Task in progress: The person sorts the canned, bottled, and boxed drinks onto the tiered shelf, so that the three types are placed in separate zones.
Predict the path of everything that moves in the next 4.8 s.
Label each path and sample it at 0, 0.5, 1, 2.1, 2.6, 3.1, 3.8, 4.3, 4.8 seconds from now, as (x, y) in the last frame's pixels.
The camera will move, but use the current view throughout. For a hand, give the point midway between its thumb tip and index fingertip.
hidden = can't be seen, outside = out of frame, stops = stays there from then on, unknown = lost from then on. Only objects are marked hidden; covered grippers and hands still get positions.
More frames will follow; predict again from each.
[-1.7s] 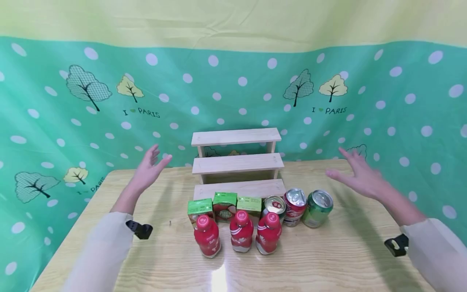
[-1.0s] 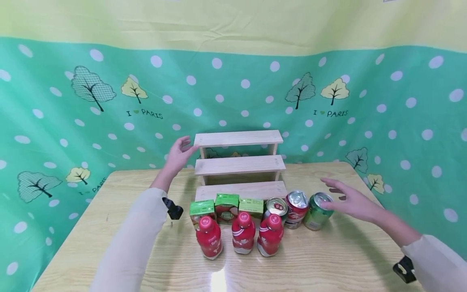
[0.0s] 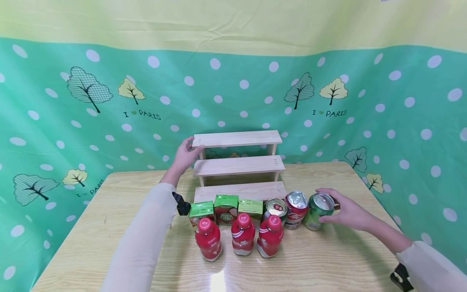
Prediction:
bright green soda can: (318, 212) (318, 211) (319, 211) (322, 204) (326, 181) (316, 160) (286, 138) (266, 130) (247, 124)
right hand: (317, 206) (316, 206) (317, 206) (322, 197) (327, 174) (318, 149) (285, 127) (263, 117) (244, 112)

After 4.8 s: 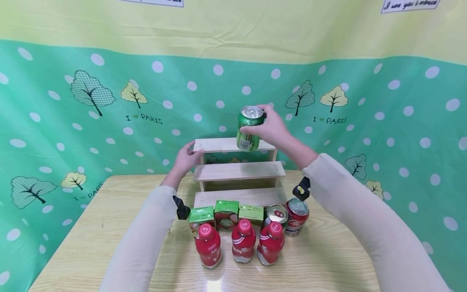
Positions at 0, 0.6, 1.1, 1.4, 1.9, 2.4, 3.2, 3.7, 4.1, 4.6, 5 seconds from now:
bright green soda can: (250, 129) (233, 130) (229, 127) (227, 129) (222, 130) stops
right hand: (246, 117) (229, 118) (224, 116) (223, 117) (218, 119) (218, 117) (218, 122) (218, 122) (219, 123) (225, 121) (237, 124)

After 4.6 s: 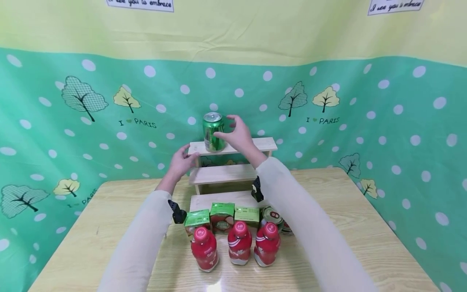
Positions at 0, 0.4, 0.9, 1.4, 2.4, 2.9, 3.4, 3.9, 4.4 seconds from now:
red soda can: (287, 228) (287, 228) (287, 228) (287, 228) (287, 228) (287, 228) (287, 228) (292, 218) (290, 215)
right hand: (218, 123) (231, 125) (241, 135) (255, 153) (286, 195) (292, 206) (292, 213) (290, 213) (286, 213)

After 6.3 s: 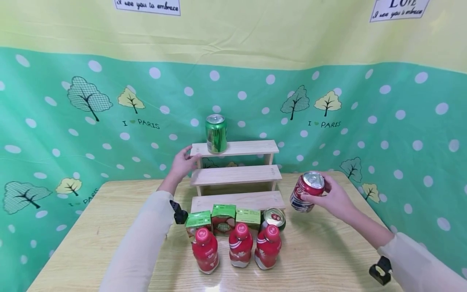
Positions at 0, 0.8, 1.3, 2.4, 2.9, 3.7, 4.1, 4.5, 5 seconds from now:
red soda can: (307, 191) (295, 167) (284, 161) (257, 139) (250, 135) (242, 133) stops
right hand: (308, 185) (295, 159) (283, 151) (254, 127) (247, 123) (240, 121) stops

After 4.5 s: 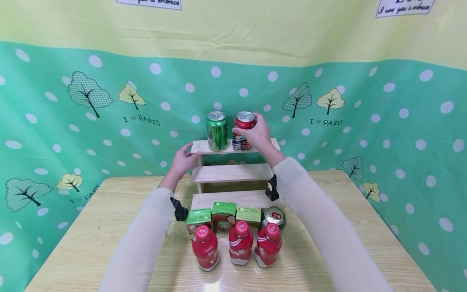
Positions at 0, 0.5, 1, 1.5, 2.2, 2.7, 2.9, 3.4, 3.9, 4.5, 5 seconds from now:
right hand: (241, 120) (240, 119) (239, 119) (237, 118) (239, 120) (239, 120) (238, 119) (240, 119) (246, 123) (251, 139) (254, 157)

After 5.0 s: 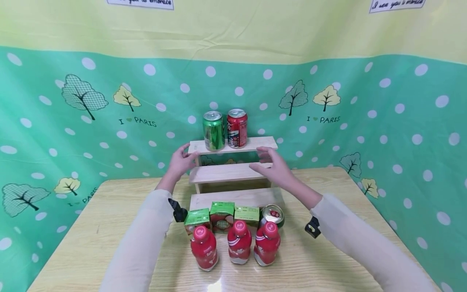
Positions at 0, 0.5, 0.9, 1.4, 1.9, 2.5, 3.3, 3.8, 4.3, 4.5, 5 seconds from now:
dark green and silver can with gold lid: (272, 217) (272, 217) (272, 217) (272, 217) (272, 217) (272, 218) (272, 218) (280, 218) (290, 214) (294, 211) (298, 201)
right hand: (251, 156) (255, 186) (262, 202) (267, 213) (270, 214) (268, 219) (266, 221) (275, 219) (286, 212) (291, 208) (297, 197)

